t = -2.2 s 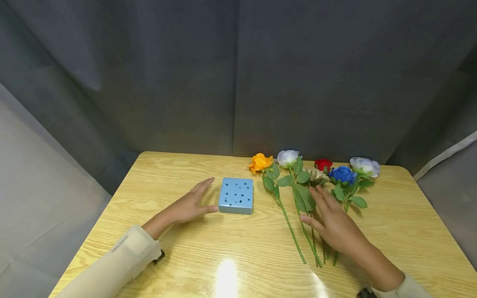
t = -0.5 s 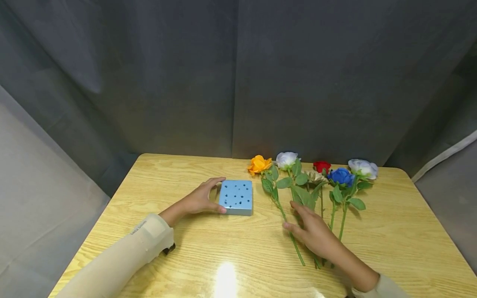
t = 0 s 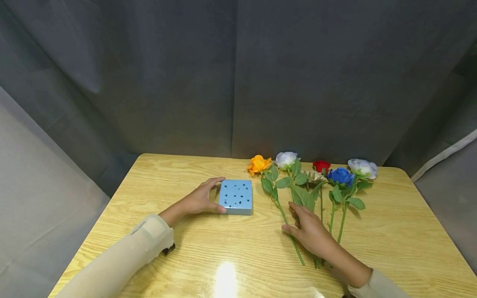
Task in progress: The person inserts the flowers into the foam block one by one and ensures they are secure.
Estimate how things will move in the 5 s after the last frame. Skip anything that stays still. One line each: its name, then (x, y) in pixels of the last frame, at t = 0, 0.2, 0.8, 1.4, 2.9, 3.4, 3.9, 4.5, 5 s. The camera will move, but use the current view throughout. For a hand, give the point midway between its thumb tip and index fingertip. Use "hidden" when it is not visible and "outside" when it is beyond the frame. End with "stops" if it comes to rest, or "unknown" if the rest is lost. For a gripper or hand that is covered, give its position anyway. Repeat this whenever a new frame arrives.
orange rose: (272, 191) (272, 191) (272, 191) (272, 191) (269, 189) (268, 189) (267, 188) (265, 186) (264, 179)
right hand: (292, 211) (292, 212) (290, 215) (289, 216) (285, 211) (282, 210) (281, 211) (278, 212) (277, 211)

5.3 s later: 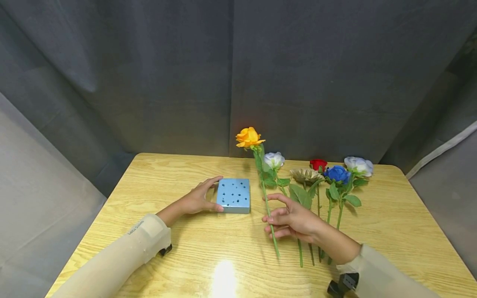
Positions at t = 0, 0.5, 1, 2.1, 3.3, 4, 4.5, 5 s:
orange rose: (262, 171) (259, 164) (259, 152) (253, 133) (238, 127) (231, 133) (230, 135) (226, 138)
right hand: (273, 205) (270, 200) (266, 194) (254, 176) (237, 163) (232, 166) (231, 169) (229, 172)

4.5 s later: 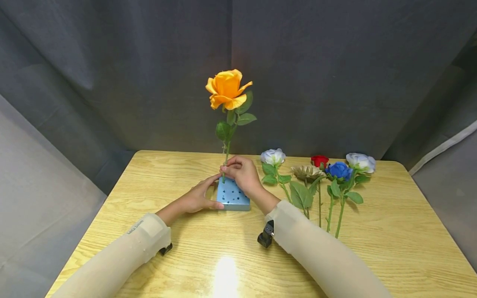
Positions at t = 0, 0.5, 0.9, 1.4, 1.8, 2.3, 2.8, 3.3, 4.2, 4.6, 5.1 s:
orange rose: (229, 132) (225, 136) (221, 139) (221, 139) (222, 140) (225, 141) stops
right hand: (230, 167) (229, 170) (228, 172) (229, 173) (228, 172) (229, 172) (234, 173) (242, 175) (259, 181) (267, 186) (280, 192)

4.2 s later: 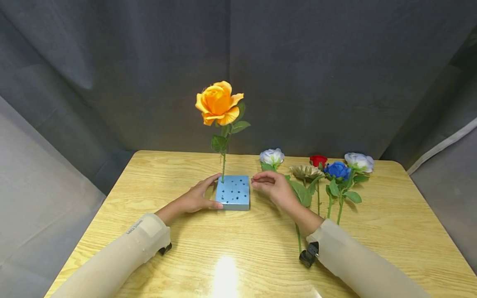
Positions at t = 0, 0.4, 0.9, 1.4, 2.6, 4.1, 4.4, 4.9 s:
pale lavender-white rose: (275, 169) (275, 169) (275, 169) (275, 169) (275, 169) (270, 188) stops
right hand: (259, 181) (266, 185) (280, 191) (292, 198) (298, 209) (291, 209) (287, 208) (286, 211)

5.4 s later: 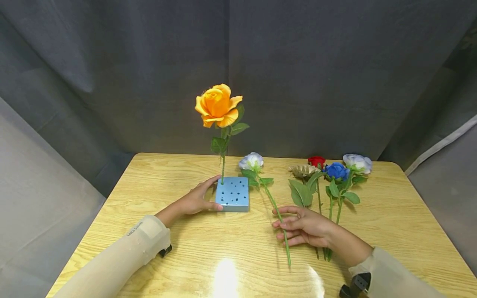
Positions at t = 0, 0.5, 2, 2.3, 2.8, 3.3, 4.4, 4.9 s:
pale lavender-white rose: (265, 186) (268, 174) (267, 132) (263, 124) (259, 116) (254, 112) (255, 123) (248, 122)
right hand: (285, 214) (284, 214) (267, 183) (261, 176) (252, 169) (245, 163) (241, 166) (239, 169)

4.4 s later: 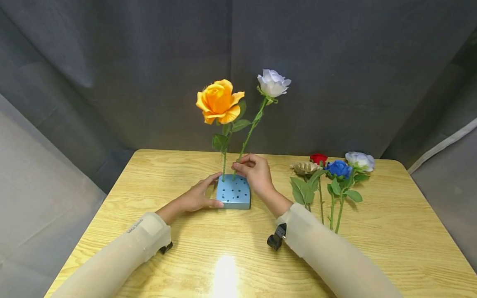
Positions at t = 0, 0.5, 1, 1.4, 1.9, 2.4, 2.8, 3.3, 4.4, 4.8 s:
right hand: (242, 163) (241, 166) (240, 166) (240, 166) (244, 165) (253, 167) (261, 171) (271, 178) (292, 190) (303, 196)

